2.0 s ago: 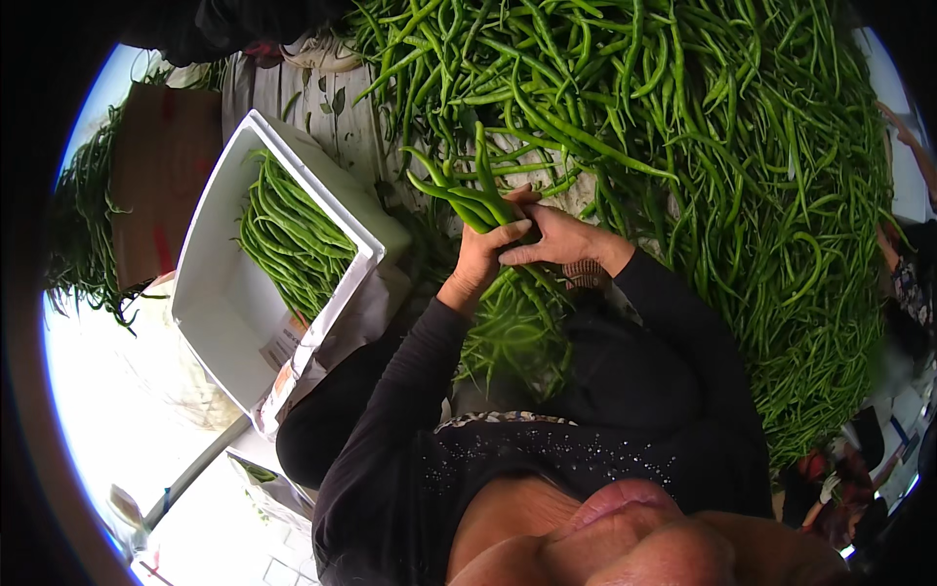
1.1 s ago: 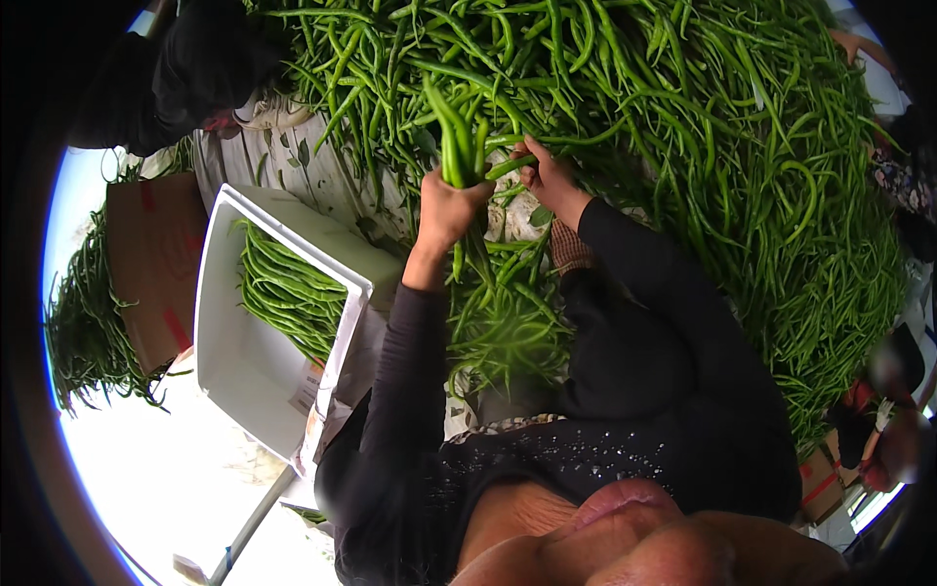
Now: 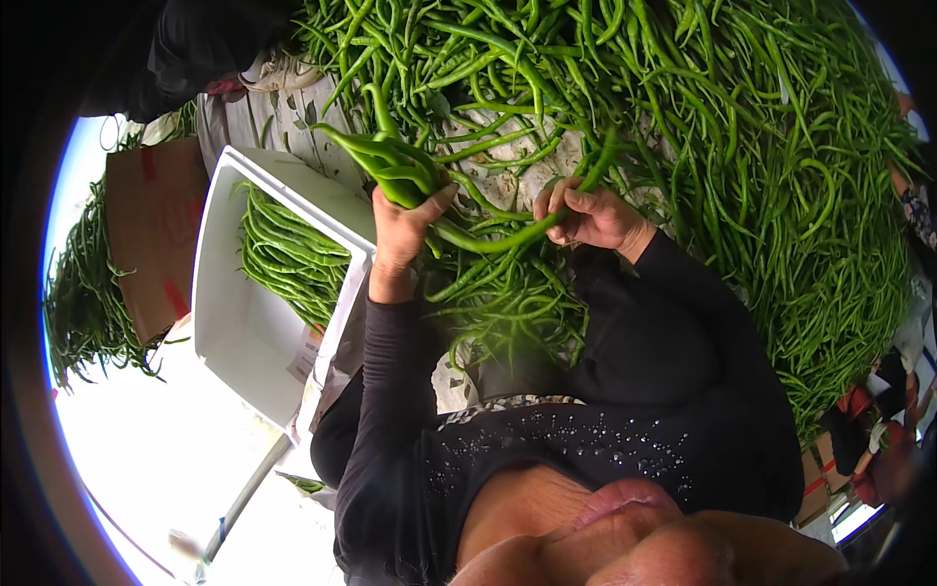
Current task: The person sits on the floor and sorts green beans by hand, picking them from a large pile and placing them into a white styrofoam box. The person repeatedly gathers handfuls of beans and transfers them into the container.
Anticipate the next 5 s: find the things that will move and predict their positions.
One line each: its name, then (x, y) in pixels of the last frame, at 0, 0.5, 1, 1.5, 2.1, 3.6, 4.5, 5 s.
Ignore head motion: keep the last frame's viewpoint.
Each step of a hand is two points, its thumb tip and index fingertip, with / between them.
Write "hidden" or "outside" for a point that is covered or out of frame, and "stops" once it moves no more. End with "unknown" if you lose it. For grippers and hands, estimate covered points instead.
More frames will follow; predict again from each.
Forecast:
bunch of long green pods: (403, 173) (342, 222) (435, 220) (320, 247) (237, 338) (309, 294) (272, 274) hidden
left hand: (452, 192)/(442, 172) (367, 214)/(366, 175) (417, 179)/(433, 160) (336, 236)/(336, 213) (238, 322)/(237, 327) (288, 297)/(291, 295) (258, 230)/(231, 207) (512, 111)/(526, 107)
right hand: (572, 193)/(549, 210) (520, 180)/(496, 161) (488, 237)/(452, 155) (468, 279)/(432, 197) (478, 237)/(453, 198) (479, 248)/(465, 230) (526, 72)/(541, 61) (522, 170)/(519, 158)

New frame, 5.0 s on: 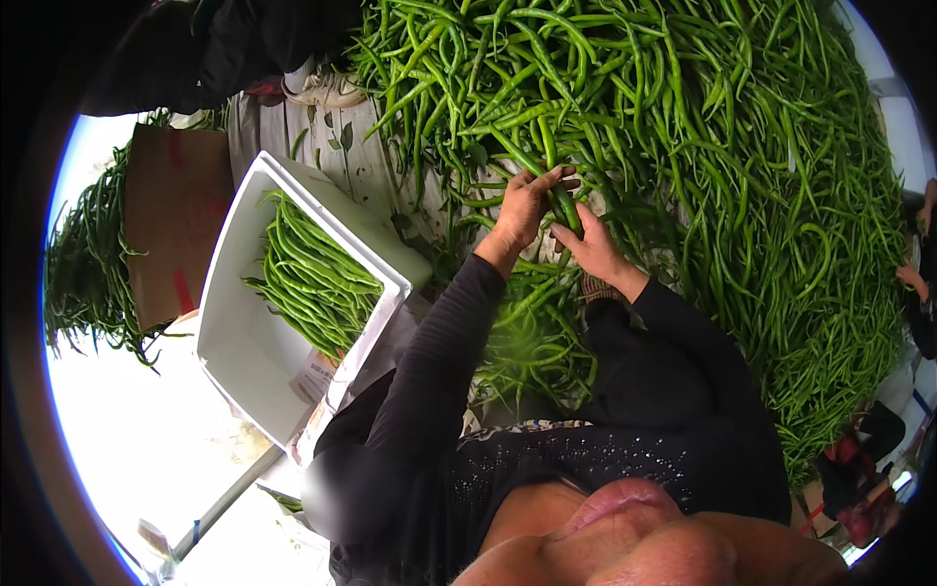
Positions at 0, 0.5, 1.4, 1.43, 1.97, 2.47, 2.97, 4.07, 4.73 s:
bunch of long green pods: (545, 179) (452, 256) (475, 127) (483, 123) (478, 155) (377, 218) (490, 170) (455, 266) (448, 280)
left hand: (552, 168)/(563, 165) (457, 247)/(469, 230) (485, 137)/(478, 126) (498, 134)/(488, 121) (475, 162)/(478, 155) (387, 165)/(396, 149) (479, 156)/(482, 150) (453, 235)/(463, 232) (445, 252)/(457, 248)
right hand: (555, 224)/(552, 213) (547, 289)/(541, 273) (506, 124)/(498, 109) (513, 117)/(508, 103) (505, 153)/(511, 147) (559, 96)/(551, 86) (536, 194)/(522, 194) (561, 184)/(542, 170) (549, 171)/(538, 165)

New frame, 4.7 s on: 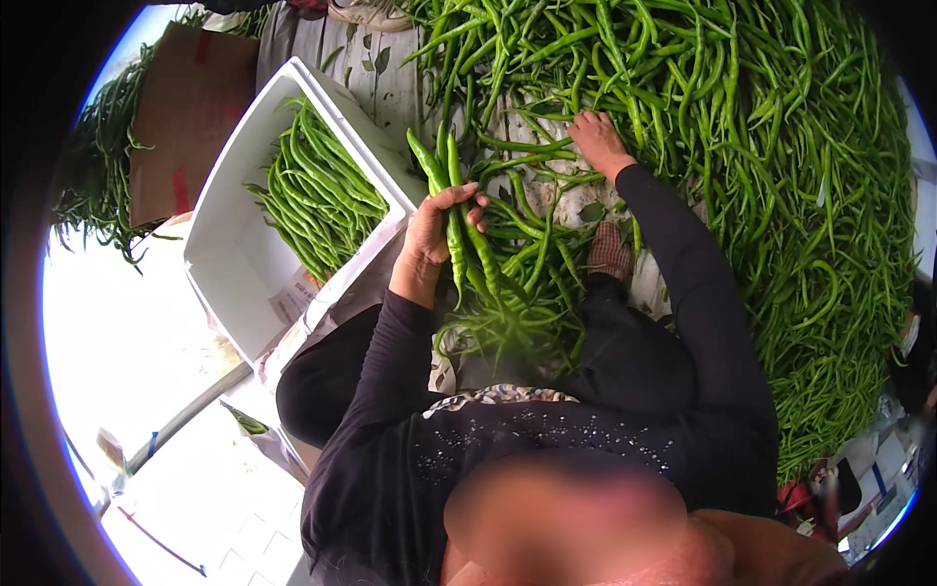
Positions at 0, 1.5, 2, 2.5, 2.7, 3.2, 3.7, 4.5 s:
bunch of long green pods: (458, 217) (437, 221) (468, 217) (418, 212) (438, 218) (441, 208) (458, 217) (500, 179)
left hand: (462, 188)/(474, 187) (440, 195)/(450, 188) (473, 194)/(489, 190) (429, 216)/(453, 188) (451, 203)/(470, 183) (457, 210)/(478, 185) (473, 213)/(491, 194) (543, 201)/(536, 172)
right hand: (581, 138)/(572, 129) (513, 108)/(512, 101) (518, 199)/(511, 186) (553, 125)/(549, 115) (580, 118)/(563, 109) (542, 142)/(551, 132) (564, 182)/(561, 182) (623, 162)/(591, 156)

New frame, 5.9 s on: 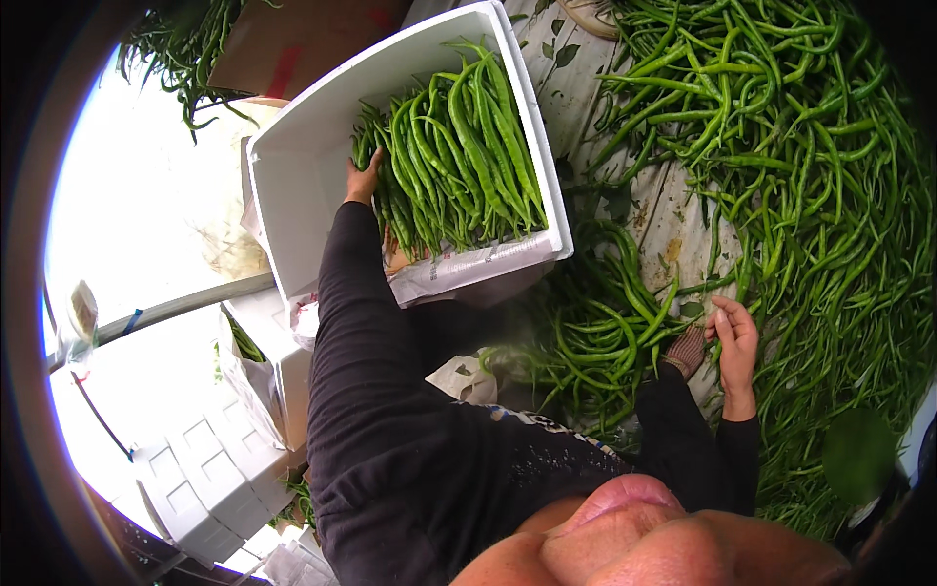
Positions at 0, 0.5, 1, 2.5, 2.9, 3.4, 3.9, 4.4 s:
bunch of long green pods: hidden hidden hidden (681, 304) (635, 269) (665, 268) (689, 284) (671, 300)
left hand: (381, 151)/(352, 157) (372, 170)/(365, 170) (556, 147)/(550, 105) (679, 334)/(680, 335) (647, 290)/(652, 284) (678, 283)/(674, 297) (700, 287)/(704, 291) (672, 336)/(673, 324)
right hand: (721, 312)/(714, 299) (692, 323)/(693, 312) (714, 299)/(723, 294) (705, 308)/(693, 291) (709, 324)/(698, 306) (745, 245)/(744, 242) (677, 332)/(679, 315) (772, 254)/(757, 247)

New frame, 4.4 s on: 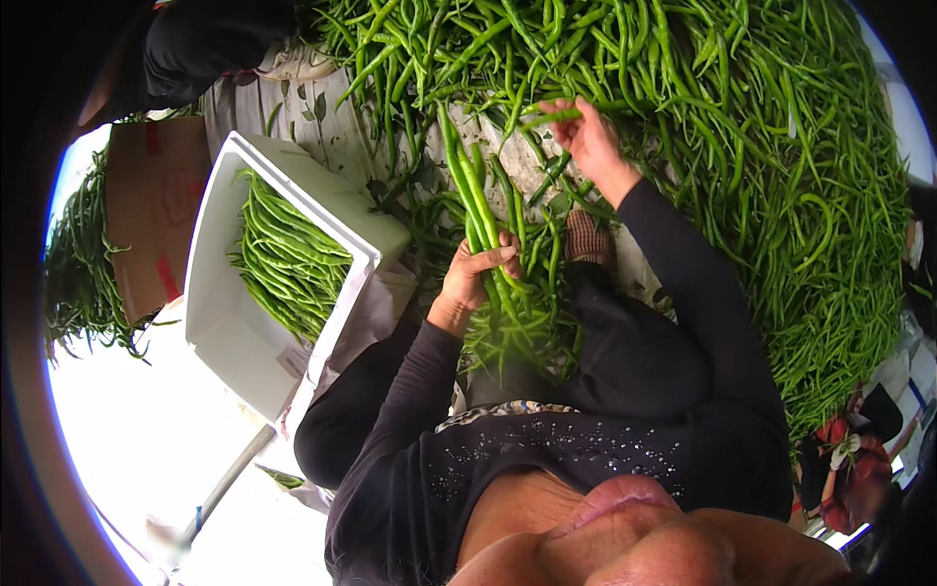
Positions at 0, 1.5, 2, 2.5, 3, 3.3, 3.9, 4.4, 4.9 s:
bunch of long green pods: (483, 223) (454, 195) (487, 212) (480, 205) (472, 226) (462, 229) (456, 238) (441, 236) (447, 228)
left hand: (509, 250)/(506, 240) (492, 216)/(489, 190) (509, 210)/(511, 191) (502, 224)/(498, 212) (481, 242)/(486, 236) (485, 240)/(487, 231) (461, 256)/(472, 233) (442, 254)/(455, 229) (473, 241)/(473, 222)
right hand: (579, 99)/(560, 107) (596, 199)/(587, 172) (596, 79)/(605, 55) (554, 193)/(548, 177) (514, 258)/(500, 256) (529, 150)/(530, 144) (507, 96)/(508, 103) (536, 155)/(519, 160) (515, 225)/(502, 219)

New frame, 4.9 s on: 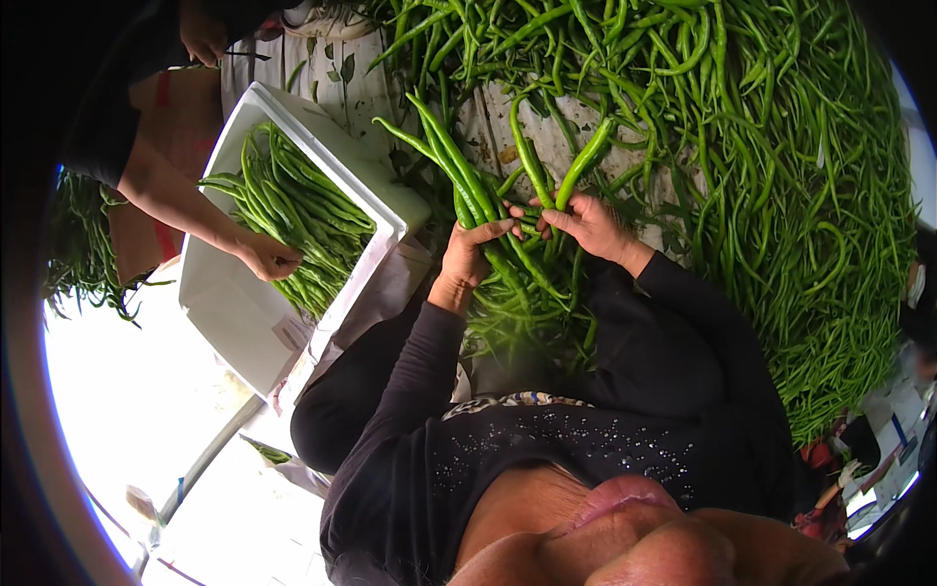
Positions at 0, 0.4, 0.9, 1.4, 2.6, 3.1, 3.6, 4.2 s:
bunch of long green pods: (480, 208) (497, 197) (449, 198) (465, 206) (489, 182) (529, 187) (486, 186) (473, 195)
left hand: (507, 225)/(507, 204) (531, 219)/(526, 205) (486, 212)/(480, 201) (497, 226)/(493, 213) (522, 205)/(518, 187) (569, 218)/(559, 184) (483, 195)/(511, 156) (486, 214)/(499, 174)
right hand: (549, 213)/(535, 205) (538, 238)/(530, 230) (578, 131)/(576, 97) (576, 95)/(569, 82) (568, 119)/(552, 133) (566, 132)/(542, 126) (584, 161)/(586, 144) (617, 147)/(601, 151)

